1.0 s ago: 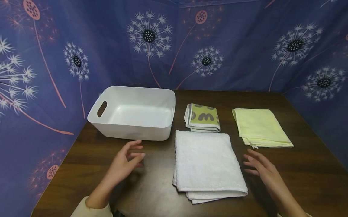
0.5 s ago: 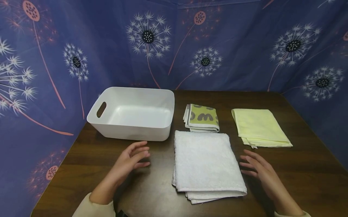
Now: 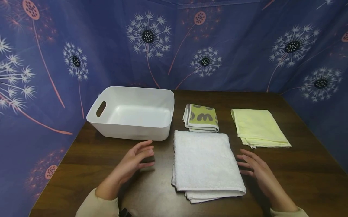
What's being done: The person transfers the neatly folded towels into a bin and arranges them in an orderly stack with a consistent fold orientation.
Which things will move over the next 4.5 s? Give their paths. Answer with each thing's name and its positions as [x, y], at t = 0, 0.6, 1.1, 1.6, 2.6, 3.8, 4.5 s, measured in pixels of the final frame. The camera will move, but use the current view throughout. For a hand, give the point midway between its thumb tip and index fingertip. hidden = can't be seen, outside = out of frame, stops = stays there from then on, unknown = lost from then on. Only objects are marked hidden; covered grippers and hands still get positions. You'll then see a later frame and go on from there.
left hand: [154, 147] [156, 146] [163, 147] [168, 149] [180, 151] [182, 150] [182, 147]
right hand: [247, 153] [245, 154] [243, 154] [241, 154] [238, 156] stops

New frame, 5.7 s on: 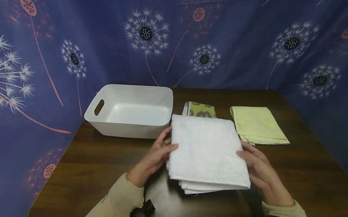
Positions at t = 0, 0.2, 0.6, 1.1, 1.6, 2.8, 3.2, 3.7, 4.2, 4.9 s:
white folded towel: [207, 150] [207, 149] [205, 145] [203, 141] [202, 139] [194, 132] [190, 129] [187, 127] [182, 123] [175, 118]
left hand: [178, 136] [177, 136] [175, 132] [174, 128] [172, 124] [164, 118] [160, 116] [157, 113] [153, 109] [146, 105]
right hand: [241, 147] [242, 146] [240, 143] [240, 138] [240, 135] [232, 128] [229, 126] [224, 124] [220, 120] [212, 114]

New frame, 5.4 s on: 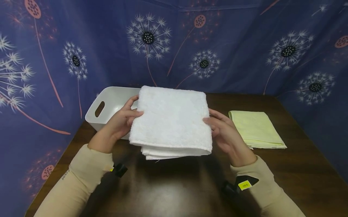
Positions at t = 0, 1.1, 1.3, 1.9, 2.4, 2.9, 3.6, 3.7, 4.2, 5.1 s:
white folded towel: [172, 118] [157, 108] [155, 105] [148, 102] [143, 98] [141, 94] [136, 91] [135, 92] [134, 95] [134, 100]
left hand: [144, 104] [131, 94] [129, 92] [124, 88] [119, 83] [117, 79] [113, 76] [113, 77] [113, 80] [114, 87]
right hand: [209, 114] [194, 103] [191, 101] [183, 97] [176, 94] [172, 90] [167, 89] [165, 89] [163, 92] [161, 97]

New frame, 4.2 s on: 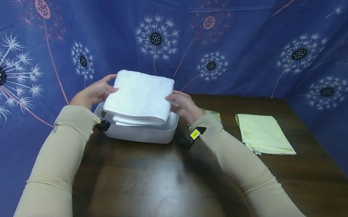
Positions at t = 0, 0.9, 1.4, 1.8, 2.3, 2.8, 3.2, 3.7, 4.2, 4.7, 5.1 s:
white folded towel: [141, 96] [140, 101] [141, 103] [142, 105] [141, 106] [140, 109] [140, 112] [143, 118] stops
left hand: [120, 81] [121, 87] [121, 90] [121, 94] [121, 99] [121, 104] [121, 108] [122, 104] [125, 98] [128, 95] [133, 93]
right hand: [171, 94] [168, 99] [168, 102] [169, 104] [168, 107] [166, 110] [166, 111] [166, 109] [166, 104] [171, 100] [178, 97]

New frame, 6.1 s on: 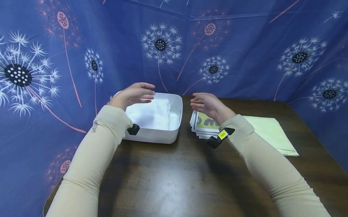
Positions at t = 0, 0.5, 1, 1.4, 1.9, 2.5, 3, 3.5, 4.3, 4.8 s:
left hand: [157, 90] [167, 87] [179, 87] [189, 87] [199, 90] [206, 96] [209, 100] [209, 104] [207, 108] [209, 111]
right hand: [197, 96] [205, 94] [212, 92] [219, 93] [225, 95] [228, 97] [230, 100] [230, 103] [230, 107] [232, 109]

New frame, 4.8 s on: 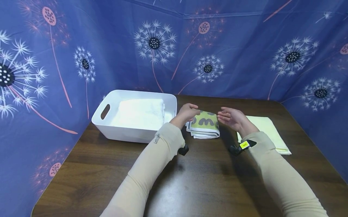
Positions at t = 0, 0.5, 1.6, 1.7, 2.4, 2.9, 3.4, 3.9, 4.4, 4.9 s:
left hand: [203, 111] [200, 112] [196, 116] [196, 116] [192, 115] [197, 119] [198, 120] [198, 118] [199, 116] [201, 114]
right hand: [226, 109] [226, 112] [229, 118] [230, 118] [227, 122] [222, 123] [223, 124] [223, 122] [225, 120] [227, 118]

